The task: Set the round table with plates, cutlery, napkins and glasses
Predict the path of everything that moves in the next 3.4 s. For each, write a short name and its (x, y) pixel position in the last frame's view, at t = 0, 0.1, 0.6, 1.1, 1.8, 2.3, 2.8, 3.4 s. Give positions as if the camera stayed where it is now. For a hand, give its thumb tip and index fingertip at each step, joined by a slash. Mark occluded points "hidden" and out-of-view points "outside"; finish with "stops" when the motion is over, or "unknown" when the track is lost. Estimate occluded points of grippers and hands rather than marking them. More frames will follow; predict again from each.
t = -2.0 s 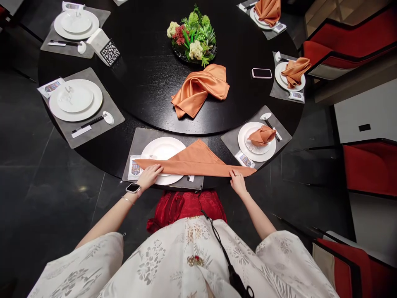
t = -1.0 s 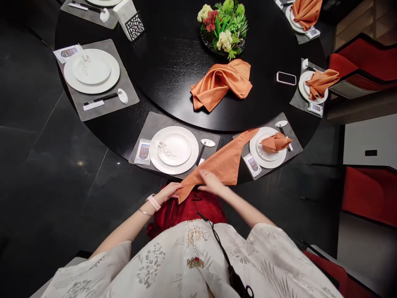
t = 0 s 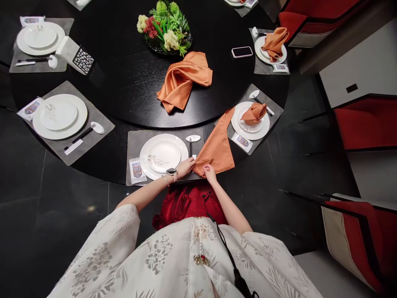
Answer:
orange cloth napkin: (216, 149) (217, 149) (219, 146) (219, 145) (220, 143) (220, 149) (222, 151) (229, 173)
left hand: (195, 166)/(195, 167) (195, 166)/(195, 168) (196, 162)/(198, 163) (200, 158)/(201, 156) (208, 149)/(208, 149) (214, 154)/(211, 153) (218, 157)/(214, 154) (217, 165)/(222, 158)
right hand: (202, 166)/(202, 169) (201, 167)/(203, 169) (204, 164)/(206, 165) (206, 161)/(207, 158) (215, 158)/(214, 152) (218, 161)/(216, 157) (220, 163)/(219, 158) unknown

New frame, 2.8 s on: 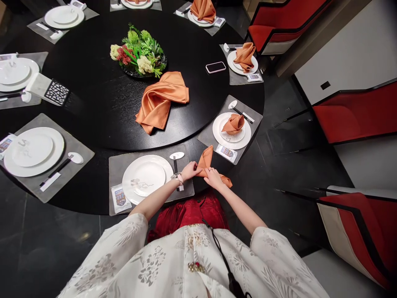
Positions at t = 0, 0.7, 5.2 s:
orange cloth napkin: (206, 164) (214, 188) (133, 176)
left hand: (202, 172)/(199, 169) (201, 180)/(206, 173) outside

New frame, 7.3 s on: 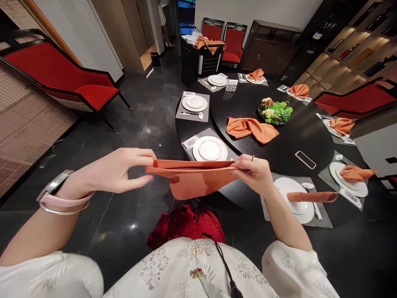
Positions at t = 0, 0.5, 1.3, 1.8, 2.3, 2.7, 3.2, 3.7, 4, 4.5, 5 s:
orange cloth napkin: (194, 176) (156, 162) (183, 212) (185, 210) (190, 201) (187, 203) (185, 200) (185, 186) (185, 205) (189, 211) (188, 181)
left hand: (151, 175)/(150, 177) (110, 160)/(110, 166) (164, 214)/(162, 222) (168, 220)/(170, 211) (171, 212)/(173, 209) (165, 211)/(170, 207) (161, 204)/(169, 197) (158, 193)/(159, 194) (166, 204)/(164, 207) (169, 217)/(171, 210) (158, 196)/(165, 189)
right hand: (230, 170)/(229, 171) (204, 152)/(206, 152) (203, 203)/(209, 206) (208, 206)/(208, 201) (210, 193)/(209, 188) (208, 192)/(205, 187) (210, 197)/(204, 189) (212, 187)/(213, 186) (207, 198)/(210, 199) (210, 206)/(208, 203) (215, 191)/(209, 183)

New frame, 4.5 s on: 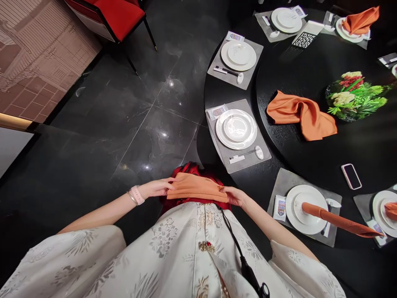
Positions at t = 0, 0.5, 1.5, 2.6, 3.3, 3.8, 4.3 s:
orange cloth napkin: (197, 189) (205, 163) (210, 189) (201, 148) (181, 186) (173, 181) (177, 169)
left hand: (177, 189)/(180, 181) (169, 169)/(178, 163) (197, 202)/(202, 186) (196, 153)/(195, 144) (179, 178)/(186, 179) (181, 166)/(187, 162) (171, 178)/(182, 173)
right hand: (220, 192)/(218, 187) (232, 183)/(228, 171) unknown

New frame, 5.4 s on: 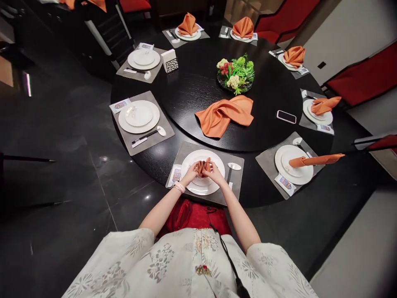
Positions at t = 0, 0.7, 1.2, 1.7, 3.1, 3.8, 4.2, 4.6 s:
orange cloth napkin: (222, 115) (222, 115) (222, 115) (224, 114) (41, 144) (57, 113) (18, 97) (23, 104)
left hand: (200, 173)/(202, 162) (195, 170)/(195, 162) (198, 170)/(198, 163) (182, 174)/(181, 163) outside outside outside outside
right hand: (204, 173)/(207, 163) (216, 175)/(218, 168) (204, 162)/(206, 162) (215, 116)/(217, 123) outside unknown

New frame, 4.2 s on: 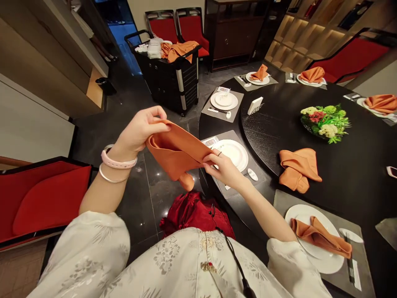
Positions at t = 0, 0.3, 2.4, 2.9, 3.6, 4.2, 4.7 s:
orange cloth napkin: (177, 151) (179, 157) (229, 154) (185, 213) (191, 208) (193, 208) (188, 203)
left hand: (177, 129)/(169, 124) (191, 126)/(187, 129) (187, 172)/(201, 173) (170, 239)/(179, 225) (180, 218)/(176, 217) (180, 217)/(175, 214) (168, 209)/(171, 205)
right hand: (202, 165)/(202, 165) (183, 169)/(187, 157) (266, 199)/(262, 199) (210, 212)/(211, 216) (212, 208)/(216, 204) (215, 208)/(218, 196) unknown

